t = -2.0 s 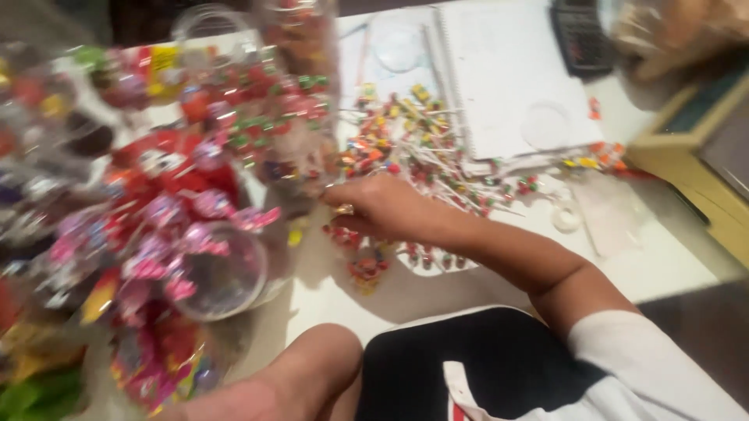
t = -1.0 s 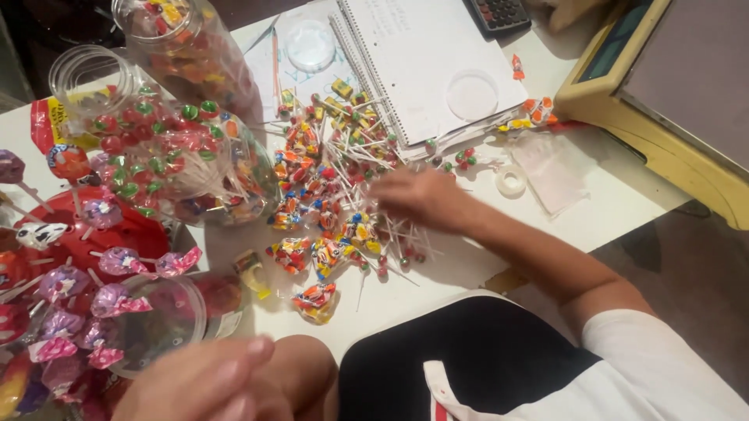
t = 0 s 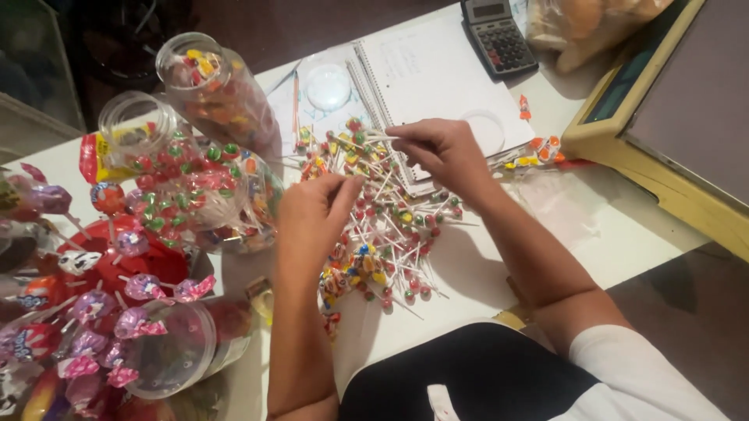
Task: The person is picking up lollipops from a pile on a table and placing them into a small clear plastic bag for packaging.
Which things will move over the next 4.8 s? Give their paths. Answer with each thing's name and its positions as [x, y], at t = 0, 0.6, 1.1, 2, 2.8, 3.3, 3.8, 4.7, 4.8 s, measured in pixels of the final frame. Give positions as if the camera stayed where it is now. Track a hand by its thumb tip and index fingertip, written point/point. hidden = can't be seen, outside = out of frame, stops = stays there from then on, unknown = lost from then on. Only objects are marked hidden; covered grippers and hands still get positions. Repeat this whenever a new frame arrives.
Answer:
small bunch of red and green lollipops: [379, 139] [350, 125] [369, 137] [376, 151] [354, 144] [390, 191] [379, 196] hidden hidden
stack of clear plastic bags: [562, 203] [562, 203] [562, 203] [562, 203] [562, 203] [562, 203] [561, 202] [427, 118] [422, 111]
left hand: [359, 179]/[358, 194] [359, 145]/[372, 129] [354, 150]/[366, 135] [372, 164]/[378, 151] [356, 170]/[352, 168] [379, 199]/[377, 199] [370, 201]/[365, 205] [350, 205]/[350, 205] [346, 205]/[345, 207]
right hand: [398, 149]/[389, 134] [381, 169]/[364, 158] [371, 176]/[360, 171] [374, 183]/[374, 180] [463, 107]/[467, 96] [577, 207]/[598, 205] [571, 221]/[585, 227] [443, 116]/[453, 90] [446, 102]/[450, 58]

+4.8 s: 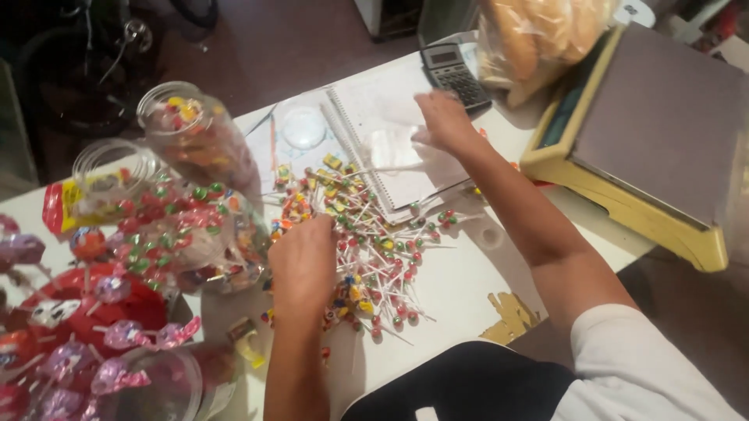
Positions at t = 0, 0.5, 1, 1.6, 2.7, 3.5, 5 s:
small bunch of red and green lollipops: hidden hidden hidden hidden [349, 192] [343, 189] [343, 172]
small clear plastic bag: hidden hidden hidden [401, 143] [384, 147] [363, 181] [368, 202]
left hand: [330, 238]/[330, 240] [326, 235]/[327, 234] [329, 233]/[328, 227] [329, 234]/[329, 228] [343, 193]/[351, 184] [336, 185]/[343, 193] [347, 195]/[345, 190]
right hand: [415, 138]/[415, 100] [385, 169]/[384, 169] [397, 159]/[393, 154] [400, 120]/[406, 92] [385, 140]/[385, 132] [373, 144]/[372, 162] [382, 217]/[374, 193]

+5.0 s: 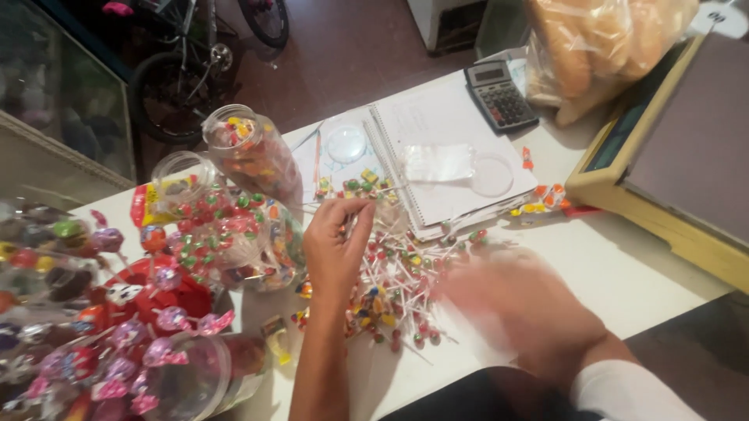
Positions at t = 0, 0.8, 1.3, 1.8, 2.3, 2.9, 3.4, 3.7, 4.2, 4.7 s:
small bunch of red and green lollipops: [367, 187] [364, 191] [365, 187] [381, 194] [407, 174] [402, 195] [402, 195] [403, 195] [401, 199] [392, 208]
small clear plastic bag: [390, 216] [392, 219] [390, 216] [404, 224] [399, 237] [390, 223] stops
left hand: [370, 209]/[369, 204] [374, 210]/[375, 207] [368, 205]/[373, 203] [381, 213]/[390, 208] [379, 216]/[384, 212] [371, 209]/[372, 203] [374, 208]/[377, 204] [371, 210]/[370, 209] stops
right hand: [397, 232]/[389, 209] [450, 258]/[461, 260] [533, 376]/[539, 376] [404, 187]/[388, 167] [419, 165]/[409, 156] [403, 200]/[398, 191] [410, 199]/[396, 193] [412, 198]/[397, 194] [410, 203]/[395, 197] [406, 206]/[391, 201]

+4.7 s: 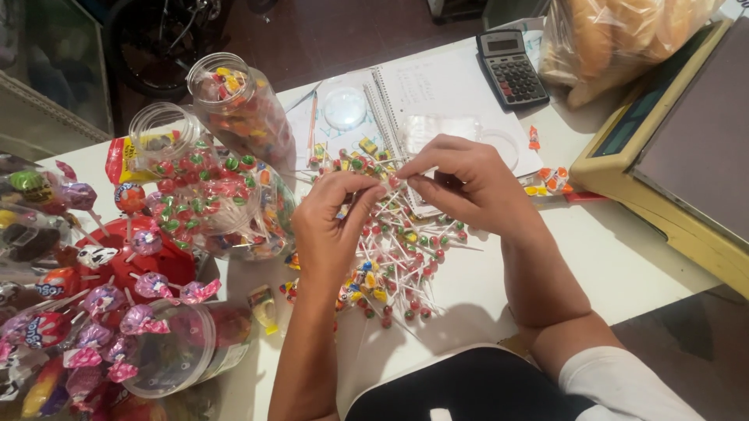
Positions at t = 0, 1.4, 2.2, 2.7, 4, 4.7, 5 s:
small bunch of red and green lollipops: [398, 181] [400, 163] [402, 201] [394, 206] [385, 207] [382, 206] [382, 212]
small clear plastic bag: [393, 201] [409, 218] [396, 211] [395, 210] [389, 202] [386, 203] [384, 210]
left hand: [381, 185]/[378, 182] [402, 201]/[406, 197] [383, 194]/[388, 188] [376, 190]/[384, 186] stops
right hand: [413, 180]/[397, 174] [426, 151]/[404, 138] [417, 199]/[405, 198] [415, 207]/[407, 185] [415, 181]/[396, 179] [406, 197]/[397, 196] [403, 202]/[398, 201]

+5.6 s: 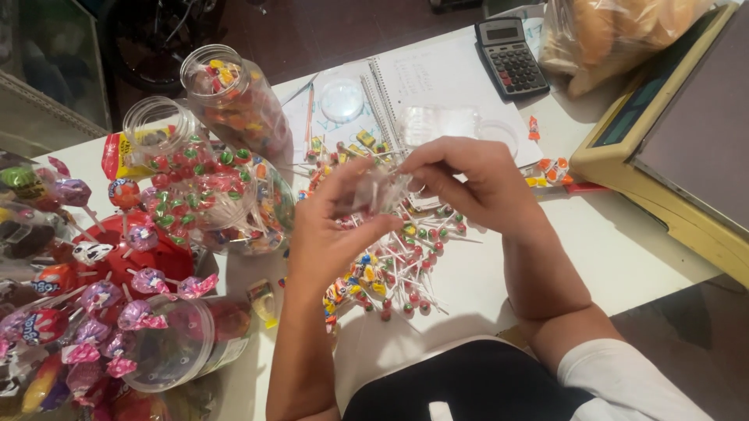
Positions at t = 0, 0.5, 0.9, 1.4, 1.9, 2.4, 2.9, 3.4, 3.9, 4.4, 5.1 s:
small bunch of red and green lollipops: [374, 196] [383, 180] [382, 180] [382, 186] [374, 188] [385, 197] [383, 212] [370, 223] [361, 218] hidden hidden
small clear plastic bag: [382, 192] [393, 159] [392, 155] [394, 162] [388, 172] [397, 193] [390, 210] [375, 217] [364, 212] [357, 213] [356, 220]
yellow wrapped candy: hidden hidden hidden hidden hidden hidden hidden hidden hidden [387, 174] [374, 198]
left hand: [401, 220]/[372, 161] [385, 205]/[378, 174] [377, 200]/[362, 166] [387, 214]/[375, 185] [392, 210]/[382, 180] [396, 205]/[389, 177] [375, 209]/[375, 205] [345, 206]/[368, 201] [338, 203]/[354, 197] [332, 205]/[346, 196] [342, 209]/[358, 196]
right hand: [418, 171]/[404, 166] [435, 150]/[423, 146] [440, 155]/[433, 149] [436, 157]/[436, 152] [424, 167]/[420, 154] [421, 177]/[402, 180] [399, 185]/[382, 196] [388, 182]/[372, 187] [392, 200]/[388, 199] [398, 179]/[386, 179] [361, 205]/[356, 200]

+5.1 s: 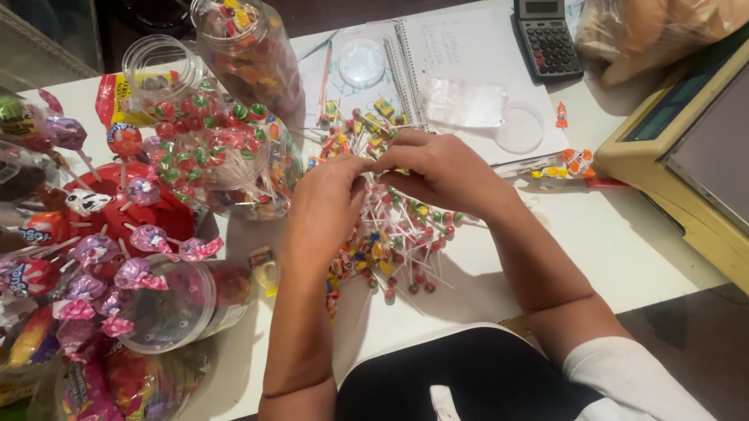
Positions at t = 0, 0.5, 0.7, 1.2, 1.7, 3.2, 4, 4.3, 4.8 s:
left hand: [360, 180]/[378, 167] [362, 179]/[378, 166] [364, 181]/[379, 168] [361, 179]/[376, 164] [361, 182]/[375, 166] [354, 182]/[362, 167] [354, 182]/[369, 167] [352, 183]/[367, 174] [352, 180]/[367, 173]
right hand: [383, 177]/[378, 172] [386, 179]/[385, 174] [383, 179]/[385, 176] [401, 186]/[383, 180] [385, 183]/[385, 181] [415, 151]/[410, 154] [371, 186]/[369, 182] [365, 186]/[369, 187] [362, 188]/[366, 190]

